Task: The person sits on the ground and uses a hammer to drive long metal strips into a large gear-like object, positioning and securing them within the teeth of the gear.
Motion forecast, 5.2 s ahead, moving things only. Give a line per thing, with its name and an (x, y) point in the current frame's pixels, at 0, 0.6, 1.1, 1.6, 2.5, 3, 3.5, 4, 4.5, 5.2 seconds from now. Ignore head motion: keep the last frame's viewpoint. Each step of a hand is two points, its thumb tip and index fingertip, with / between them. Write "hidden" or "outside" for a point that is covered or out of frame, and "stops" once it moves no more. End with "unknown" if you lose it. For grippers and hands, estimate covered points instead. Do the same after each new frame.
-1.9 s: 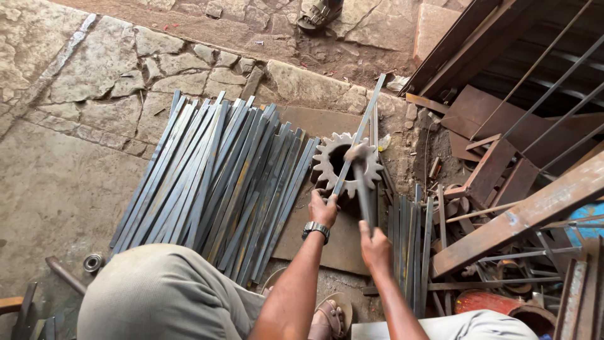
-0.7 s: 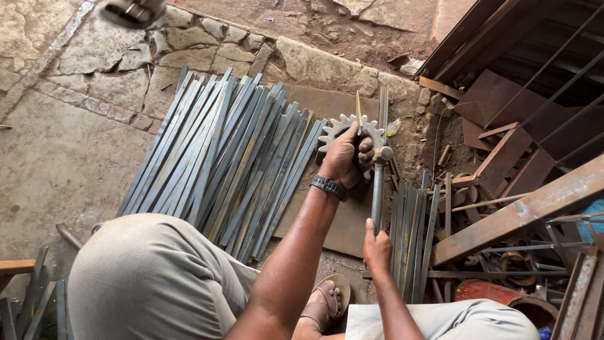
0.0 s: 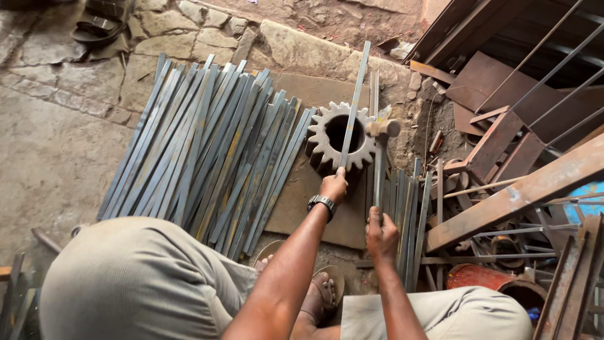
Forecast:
metal-handled hammer: (380, 168) (367, 166) (373, 174) (373, 174) (372, 176) (371, 174) (373, 176) (372, 177) (395, 163) (387, 186)
long flat metal strip: (354, 109) (356, 111) (348, 114) (350, 110) (355, 106) (354, 105) (358, 108) (345, 125) (338, 164) (356, 152)
left hand: (341, 168)/(346, 186) (340, 168)/(344, 184) (345, 119)/(353, 131) (343, 102)/(353, 117) (341, 105)/(361, 118) (344, 100)/(358, 121) (346, 104)/(358, 116) (335, 157)/(340, 168) (318, 215)/(317, 231) (353, 180)/(358, 189)
right hand: (375, 208)/(370, 226) (366, 204)/(368, 221) (367, 205)/(366, 229) (366, 207)/(364, 229) (365, 207)/(362, 229) (364, 208)/(361, 228) (365, 209)/(362, 229) (365, 210)/(365, 231) (384, 209)/(381, 219) (383, 216)/(384, 239)

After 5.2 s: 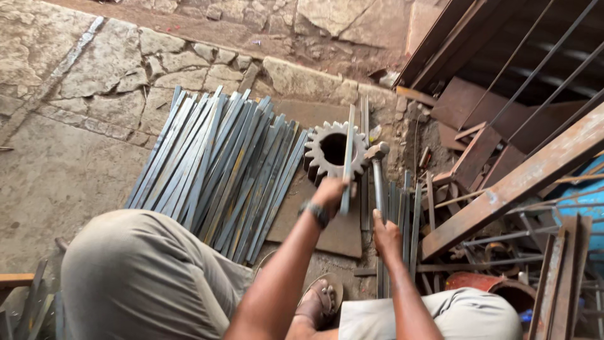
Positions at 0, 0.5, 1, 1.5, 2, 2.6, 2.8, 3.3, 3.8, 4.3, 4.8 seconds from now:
metal-handled hammer: (379, 184) (375, 176) (375, 176) (381, 167) (370, 155) (375, 172) (372, 178) (371, 179) (369, 171) (357, 170) (361, 153)
long flat metal strip: (349, 153) (354, 123) (351, 123) (341, 158) (335, 182) (341, 173) (351, 144) (357, 132) (345, 138) (349, 126) (335, 175)
left hand: (348, 179)/(353, 186) (346, 125)/(362, 130) (349, 128)/(355, 133) (322, 207)/(325, 225) (317, 237)/(321, 258) (331, 211)/(334, 228) (353, 148)/(358, 158) (353, 129)/(361, 139) (334, 177)/(340, 195) (333, 171)/(337, 190) (320, 223)/(325, 242)
right hand: (377, 212)/(379, 233) (371, 204)/(373, 225) (371, 205)/(371, 226) (377, 202)/(372, 216) (368, 188)/(366, 203) (373, 200)/(372, 221) (368, 203)/(374, 221) (366, 203)/(364, 224) (370, 201)/(364, 219) (360, 199)/(362, 220) (364, 185)/(366, 204)

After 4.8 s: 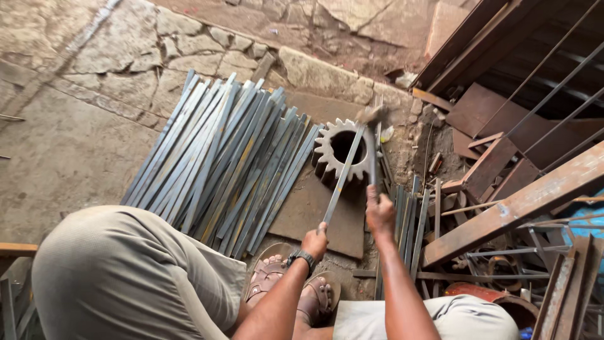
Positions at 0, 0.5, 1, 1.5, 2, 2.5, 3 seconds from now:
metal-handled hammer: (372, 156) (381, 180) (381, 183) (380, 183) (375, 179) (378, 184) (409, 166)
long flat metal strip: (343, 176) (355, 163) (372, 129) (371, 130) (361, 136) (366, 128) (337, 196)
left hand: (323, 222)/(326, 242) (345, 207)/(348, 218) (372, 134)/(377, 140) (368, 129)/(376, 141) (339, 179)/(342, 199) (343, 176)/(339, 191) (314, 254)/(310, 263)
right hand: (372, 188)/(372, 208) (377, 209)/(375, 230) (375, 210)/(371, 232) (372, 209)/(369, 229) (374, 208)/(377, 225) (375, 211)/(372, 231) (400, 197)/(387, 210)

